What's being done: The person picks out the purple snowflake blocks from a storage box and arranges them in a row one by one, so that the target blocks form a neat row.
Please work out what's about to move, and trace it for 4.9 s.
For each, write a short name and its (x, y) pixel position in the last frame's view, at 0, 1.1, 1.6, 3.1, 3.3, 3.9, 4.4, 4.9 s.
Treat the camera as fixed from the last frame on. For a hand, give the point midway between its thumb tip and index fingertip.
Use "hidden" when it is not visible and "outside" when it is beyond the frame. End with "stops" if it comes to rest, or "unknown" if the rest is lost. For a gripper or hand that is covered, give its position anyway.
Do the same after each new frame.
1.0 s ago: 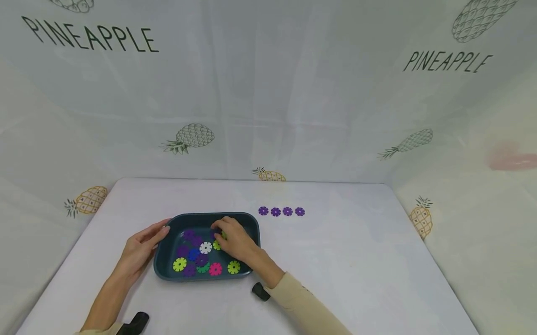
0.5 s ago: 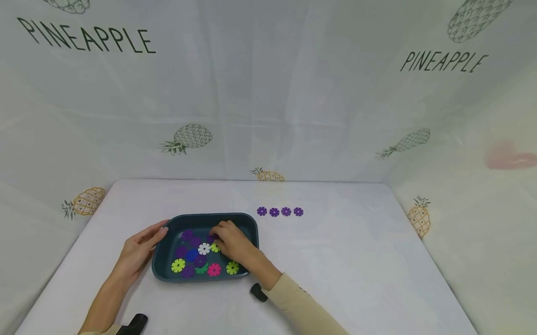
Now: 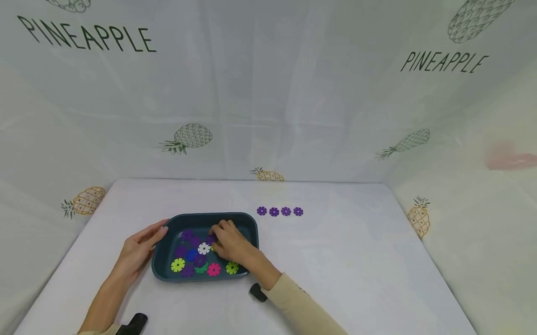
purple snowflake block: (212, 238) (215, 234) (216, 223) (274, 200) (282, 200) (302, 204) (309, 210) (310, 211)
right hand: (209, 243) (208, 240) (211, 224) (278, 200) (285, 201) (306, 205) (314, 210) (314, 211)

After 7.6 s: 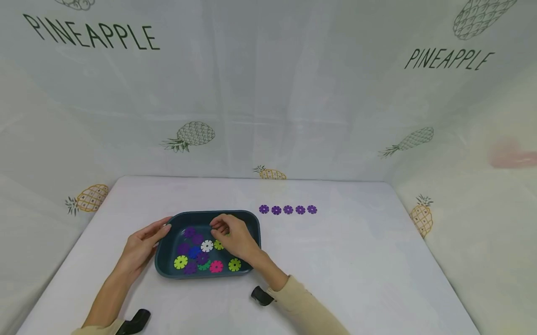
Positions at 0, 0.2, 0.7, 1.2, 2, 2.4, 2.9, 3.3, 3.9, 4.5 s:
purple snowflake block: (203, 258) (203, 258) (203, 258) (203, 256) (205, 244) (209, 231) (227, 217) (243, 209) (269, 204) (297, 204)
right hand: (211, 232) (206, 237) (199, 255) (200, 263) (203, 246) (207, 235) (226, 216) (244, 209) (272, 204) (300, 205)

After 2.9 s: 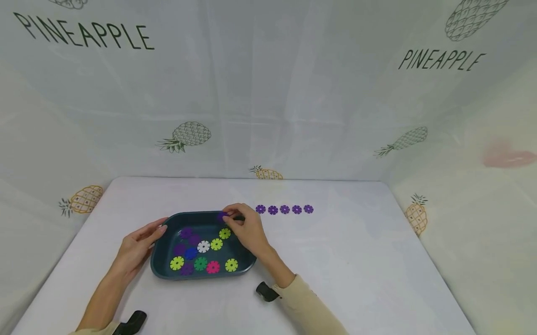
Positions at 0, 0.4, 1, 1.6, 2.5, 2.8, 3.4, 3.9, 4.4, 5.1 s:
purple snowflake block: (223, 217) (240, 209) (266, 204) (293, 204) (320, 209) stops
right hand: (222, 217) (240, 209) (269, 204) (297, 205) (326, 210) (325, 209) (325, 209) (317, 207) (295, 205) (258, 208)

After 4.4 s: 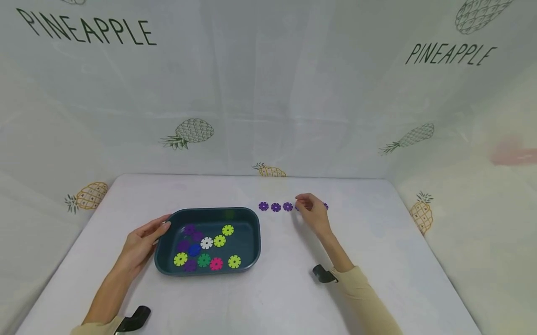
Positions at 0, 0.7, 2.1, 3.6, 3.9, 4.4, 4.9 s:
purple snowflake block: (190, 264) (190, 264) (190, 264) (190, 264) (191, 266) (192, 255) (197, 240)
right hand: (299, 203) (261, 205) (197, 241) (190, 273) (190, 276) (187, 259) (194, 241)

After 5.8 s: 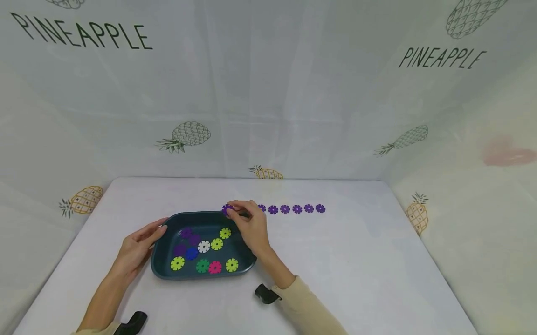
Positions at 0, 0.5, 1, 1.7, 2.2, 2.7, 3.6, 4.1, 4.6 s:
purple snowflake block: (227, 209) (252, 202) (278, 200) (314, 202) (331, 206) (333, 209) hidden hidden (332, 209)
right hand: (227, 210) (252, 203) (280, 200) (317, 202) (335, 207) (338, 208) (331, 206) (310, 201) (281, 200)

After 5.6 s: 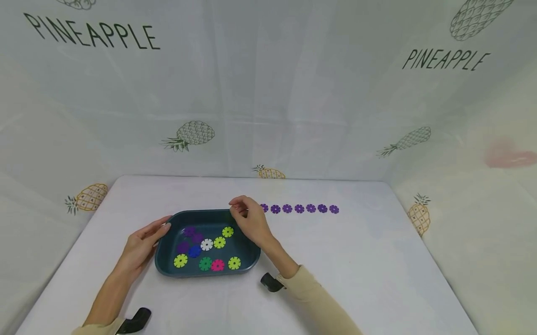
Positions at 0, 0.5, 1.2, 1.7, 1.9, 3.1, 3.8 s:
purple snowflake block: (197, 238) (197, 238) (197, 238) (197, 238) (198, 238) (197, 240) (217, 227)
right hand: (230, 209) (208, 220) (194, 232) (194, 241) (194, 241) (191, 245) (211, 230)

